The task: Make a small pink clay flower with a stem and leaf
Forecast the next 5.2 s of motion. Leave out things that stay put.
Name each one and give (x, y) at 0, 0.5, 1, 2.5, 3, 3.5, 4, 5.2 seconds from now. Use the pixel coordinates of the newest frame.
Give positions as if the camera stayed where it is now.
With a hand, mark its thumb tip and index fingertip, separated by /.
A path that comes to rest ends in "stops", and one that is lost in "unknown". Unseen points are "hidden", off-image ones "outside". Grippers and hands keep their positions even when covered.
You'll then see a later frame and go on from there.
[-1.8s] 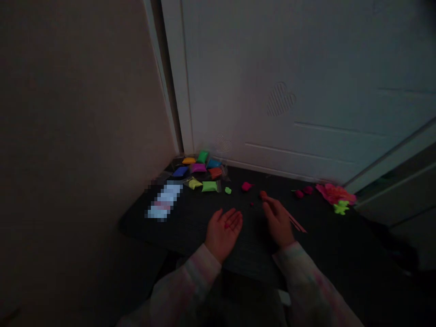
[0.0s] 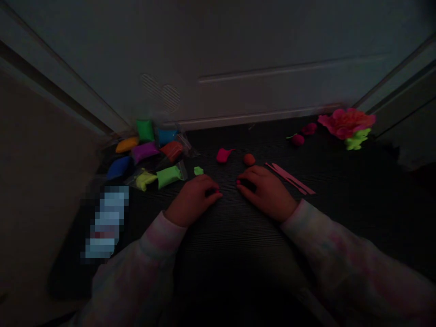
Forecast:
yellow clay packet: (144, 180) (144, 180) (144, 180) (144, 180) (144, 180) (144, 180) (144, 180) (105, 187)
small green clay lump: (198, 171) (198, 171) (198, 171) (216, 180) (211, 179) (205, 178) (200, 178) (200, 178)
tiny pink clay ball: (221, 194) (228, 188) (227, 185) hidden hidden hidden hidden hidden
left hand: (222, 195)/(220, 192) (229, 189)/(227, 185) (228, 190)/(228, 184) (216, 186)/(220, 181) (206, 175)/(213, 164) (206, 178)/(211, 167) (176, 177)/(179, 161) (103, 191)/(102, 179)
right hand: (239, 186)/(237, 180) (237, 187)/(235, 182) (237, 188)/(235, 181) (219, 189)/(214, 181) (210, 184)/(199, 174) (226, 175)/(222, 154) (236, 168)/(239, 146) (227, 175)/(223, 156)

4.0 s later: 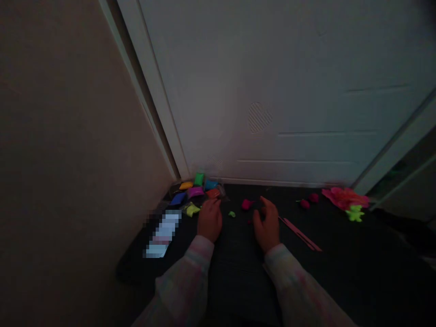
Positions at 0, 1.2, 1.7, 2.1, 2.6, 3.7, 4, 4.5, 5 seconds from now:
yellow clay packet: (192, 210) (177, 207) (224, 212) (225, 214) (233, 222) (226, 224) (228, 226) (219, 224) (223, 225)
left hand: (218, 210)/(220, 201) (179, 208)/(179, 201) (220, 215)/(223, 206) (222, 219)/(223, 208) (222, 225)/(218, 220) (227, 234)/(229, 236) (225, 236)/(227, 240) (226, 236)/(226, 241) (220, 224)/(221, 220)
right hand: (258, 211)/(260, 198) (251, 214)/(250, 202) (236, 219)/(232, 221) (236, 222)/(237, 224) (232, 230)/(236, 234) (230, 233)/(232, 239) (235, 232)/(233, 234) (231, 235)/(222, 232) (232, 230)/(227, 229)

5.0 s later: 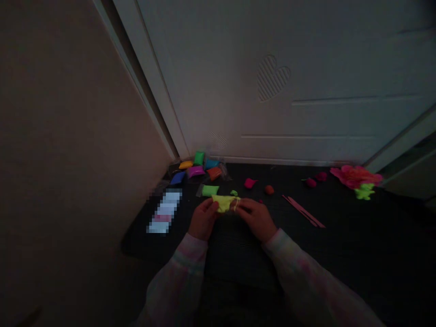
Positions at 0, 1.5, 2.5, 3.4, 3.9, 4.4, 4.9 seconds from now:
yellow clay packet: (224, 203) (220, 207) (222, 209) (213, 202) (212, 203) (211, 203) (206, 201)
small yellow clay piece: hidden (252, 190) (237, 205) (249, 190) (251, 191) (236, 211) (235, 216)
left hand: (221, 203)/(221, 199) (219, 203)/(218, 203) (222, 204)/(218, 203) (210, 198)/(207, 198) (209, 199)/(207, 198) (207, 199)/(205, 198) (202, 198)/(201, 197)
right hand: (233, 209)/(228, 207) (253, 192)/(250, 193) (235, 210)/(232, 204) (251, 192)/(250, 185) (255, 188)/(252, 185) (236, 211)/(235, 210) (239, 215)/(234, 217)

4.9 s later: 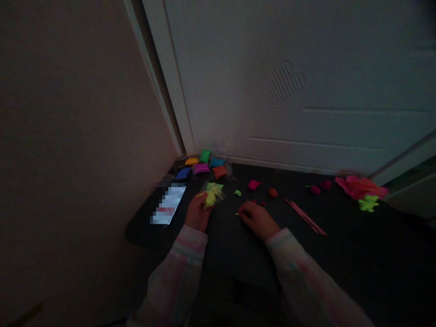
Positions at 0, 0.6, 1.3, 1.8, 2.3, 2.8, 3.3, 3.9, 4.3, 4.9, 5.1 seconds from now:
yellow clay packet: (211, 197) (188, 186) (199, 187) (197, 190) stops
small yellow clay piece: (238, 214) (239, 213) (243, 201) (247, 196) (247, 197) (247, 199) (251, 202) (268, 197) (261, 209) (252, 210) (249, 210)
left hand: (207, 194)/(206, 193) (191, 190)/(186, 188) (202, 191)/(200, 185) (198, 191)/(197, 186) (198, 191)/(197, 188) (197, 192)/(197, 189) (197, 191)/(197, 189) (197, 192)/(198, 190) (198, 192)/(199, 190) (252, 211)/(250, 210) (252, 212)/(248, 209)
right hand: (242, 214)/(237, 216) (241, 215)/(235, 215) (244, 198)/(240, 203) (246, 198)/(244, 196) (245, 199)/(242, 194) (244, 200)/(243, 196) (244, 202)/(249, 202) (266, 200)/(265, 196) (259, 211)/(258, 208) (249, 216)/(244, 212) (250, 214)/(246, 212)

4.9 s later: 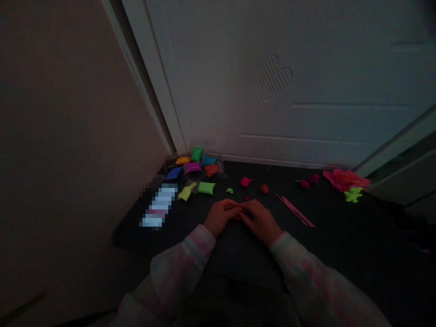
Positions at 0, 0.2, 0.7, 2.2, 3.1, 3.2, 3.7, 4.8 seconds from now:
small yellow clay piece: (244, 207) (241, 208) (259, 200) (256, 200) hidden hidden hidden (240, 203)
left hand: (243, 209)/(241, 207) (243, 210)/(240, 206) (236, 209)/(234, 206) (239, 211)/(238, 213) (237, 206)/(236, 207) (237, 206)/(235, 206) (234, 203)/(232, 198) (193, 194)/(187, 183)
right hand: (240, 214)/(236, 210) (241, 212)/(237, 210) (260, 201)/(257, 205) (253, 201)/(254, 200) (250, 202)/(250, 205) (248, 204)/(246, 203) (237, 216)/(232, 215) (240, 203)/(237, 202)

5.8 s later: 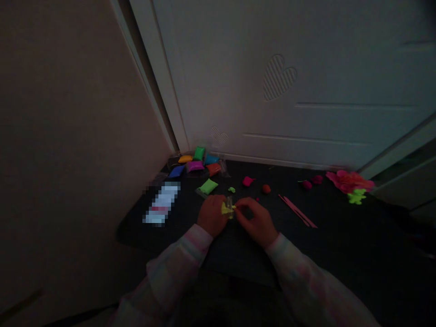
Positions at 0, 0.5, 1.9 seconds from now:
yellow clay packet: (228, 209) (228, 210) (192, 188)
left hand: (226, 207)/(226, 203) (227, 210)/(228, 204) (197, 187)/(186, 176)

